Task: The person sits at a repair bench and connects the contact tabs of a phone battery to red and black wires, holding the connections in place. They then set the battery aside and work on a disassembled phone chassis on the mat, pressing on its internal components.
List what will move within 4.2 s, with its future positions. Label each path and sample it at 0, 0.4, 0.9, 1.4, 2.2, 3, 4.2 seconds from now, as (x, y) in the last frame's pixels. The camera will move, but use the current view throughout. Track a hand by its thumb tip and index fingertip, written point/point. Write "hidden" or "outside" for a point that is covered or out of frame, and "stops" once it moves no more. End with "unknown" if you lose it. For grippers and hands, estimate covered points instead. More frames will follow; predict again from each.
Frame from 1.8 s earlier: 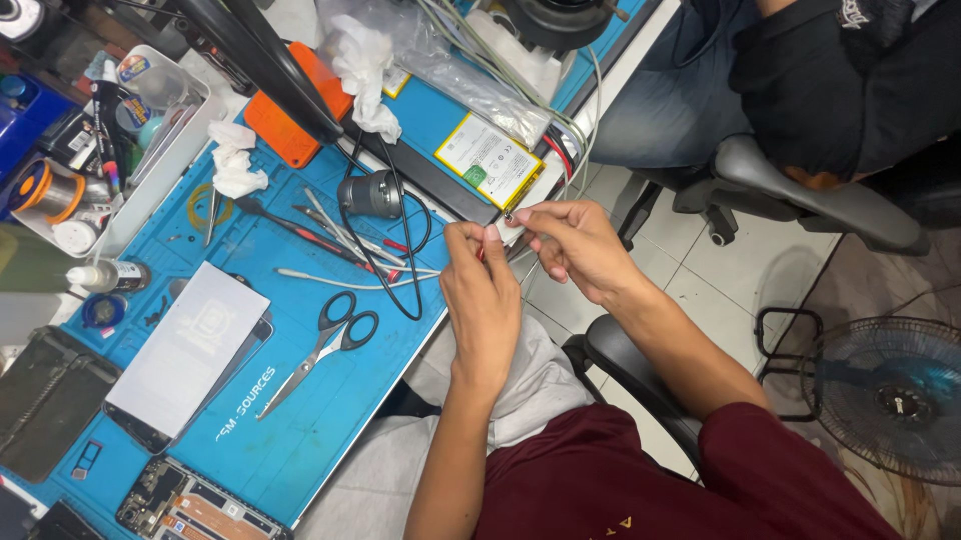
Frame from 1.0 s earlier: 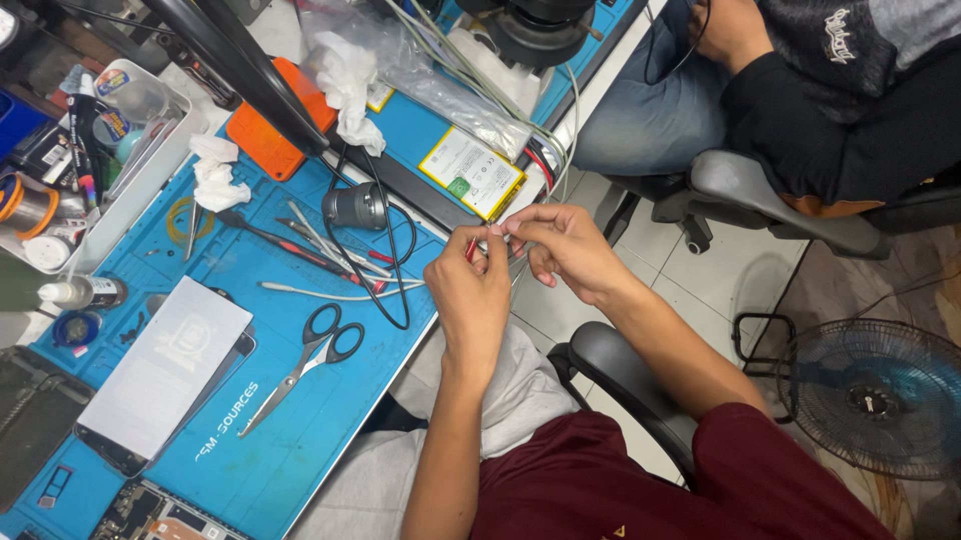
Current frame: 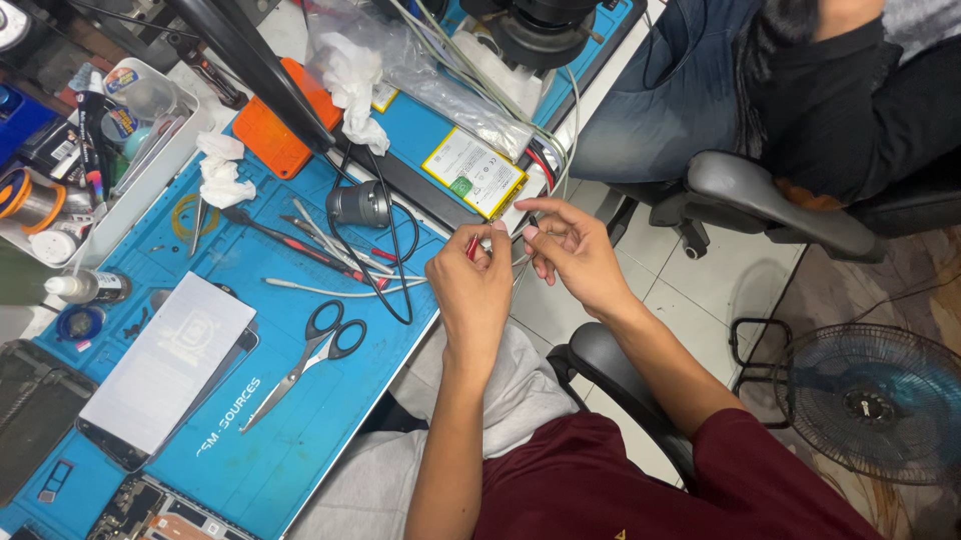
black alligator clip lead: (533, 222) (534, 220) (536, 219) (531, 187) hidden hidden (444, 124)
right hand: (527, 234)/(517, 207) (527, 235)/(529, 198) (529, 229)/(532, 212) (520, 200)/(526, 152) (485, 115)/(382, 20) (458, 118)/(365, 9) (435, 149)/(388, 50)

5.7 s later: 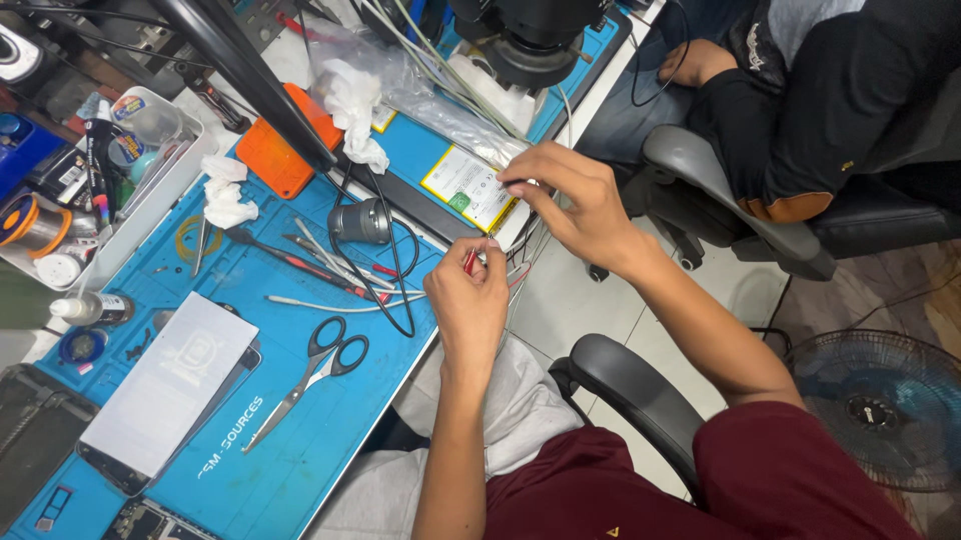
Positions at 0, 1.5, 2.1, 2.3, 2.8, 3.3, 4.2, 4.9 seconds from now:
black alligator clip lead: (532, 183) (523, 219) (520, 216) (519, 215) (517, 216) (527, 216) (525, 209) (521, 218)
right hand: (517, 191)/(508, 176) (517, 229)/(515, 220) (513, 227)/(514, 219) (512, 227)/(512, 221) (512, 224)/(512, 218) (527, 216)/(534, 206) (530, 210)/(535, 198) (526, 212)/(526, 205)

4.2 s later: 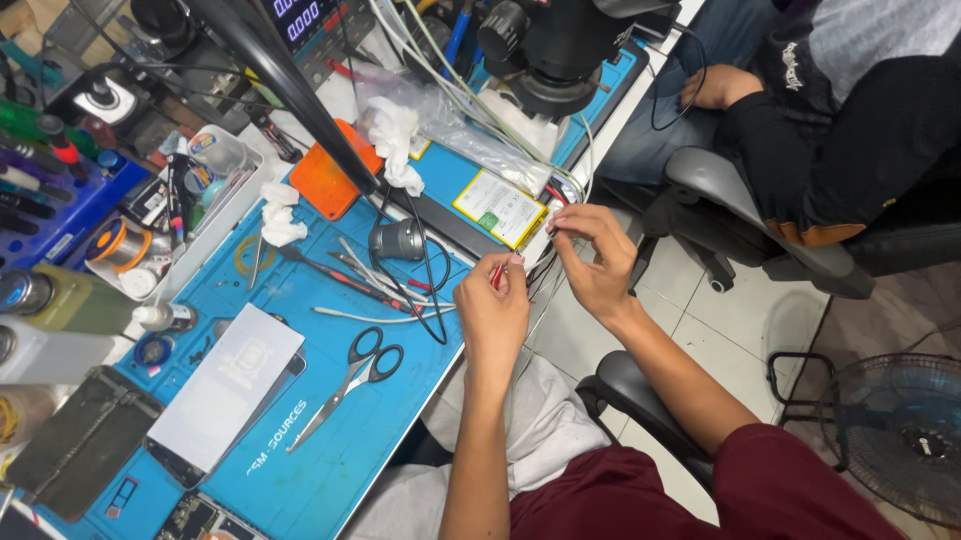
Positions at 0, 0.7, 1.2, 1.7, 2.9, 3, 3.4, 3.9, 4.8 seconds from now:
red alligator clip lead: (497, 276) (498, 279) (498, 278) (495, 280) hidden hidden (457, 301) (457, 296) (468, 293)
black alligator clip lead: (553, 229) (549, 238) (548, 239) (549, 241) (614, 213) (620, 208) (621, 209) (590, 210) (584, 225)
left hand: (517, 256)/(519, 262) (521, 256)/(522, 265) (521, 259)/(521, 269) (519, 261)/(519, 271) (472, 268)/(461, 256) (466, 268)/(454, 260) (468, 281)/(458, 278) (472, 278)/(467, 275) (480, 281)/(470, 276)
right hand: (557, 230)/(562, 219) (553, 233)/(553, 226) (551, 234)/(551, 227) (551, 234)/(550, 227) (610, 219)/(606, 223) (616, 214)/(611, 220) (617, 211)/(619, 205) (581, 216)/(593, 201) (580, 231)/(590, 218)

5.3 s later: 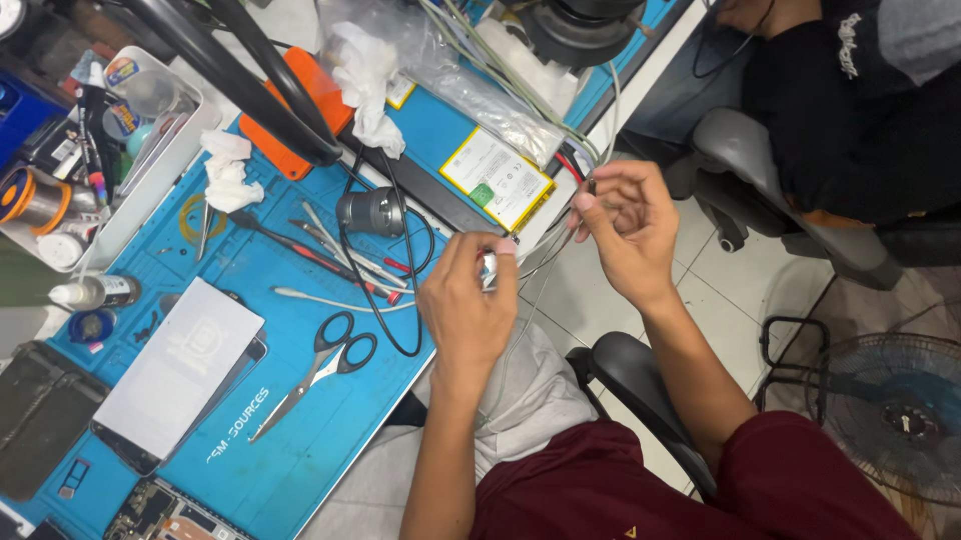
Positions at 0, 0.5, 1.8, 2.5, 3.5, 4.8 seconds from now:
black alligator clip lead: (590, 187) (570, 183) (566, 189) (571, 194) (568, 191) (564, 236)
right hand: (586, 197)/(600, 174) (560, 188)/(573, 180) (556, 192)/(571, 183) (558, 193)/(574, 185) (559, 191)/(573, 187) (561, 239)/(563, 221)

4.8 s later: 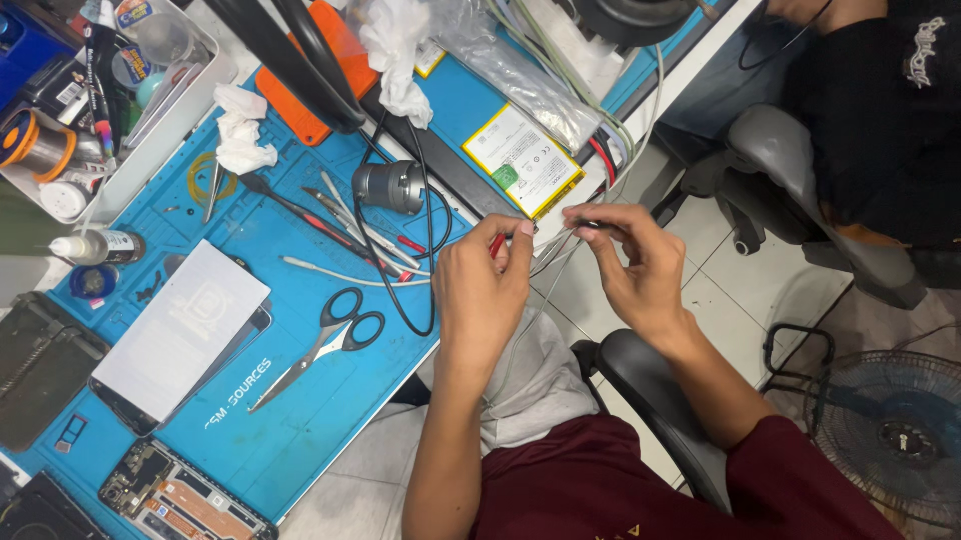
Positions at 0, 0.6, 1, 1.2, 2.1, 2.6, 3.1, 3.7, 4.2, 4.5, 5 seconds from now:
red alligator clip lead: (497, 245) (489, 247) (486, 252) (485, 253) (489, 258) (489, 257) (489, 257) (489, 257) (497, 274) (499, 261) (513, 260)
black alligator clip lead: (587, 225) (568, 218) (542, 224) (540, 224) stops
left hand: (528, 225)/(522, 236) (517, 226)/(514, 238) (515, 228)/(513, 240) (514, 233)/(513, 241) (520, 237)/(518, 244) (520, 236)/(519, 245) (522, 235)/(521, 245) (522, 234)/(519, 249) (497, 276)/(482, 256) (502, 269)/(494, 251) (514, 269)/(507, 254)
right hand: (584, 228)/(588, 209) (577, 221)/(570, 207) (557, 222)/(552, 213) (552, 225)/(550, 213) (552, 228)/(551, 216) (557, 229)/(551, 220) (558, 227)/(550, 220) (555, 229)/(549, 219) stops

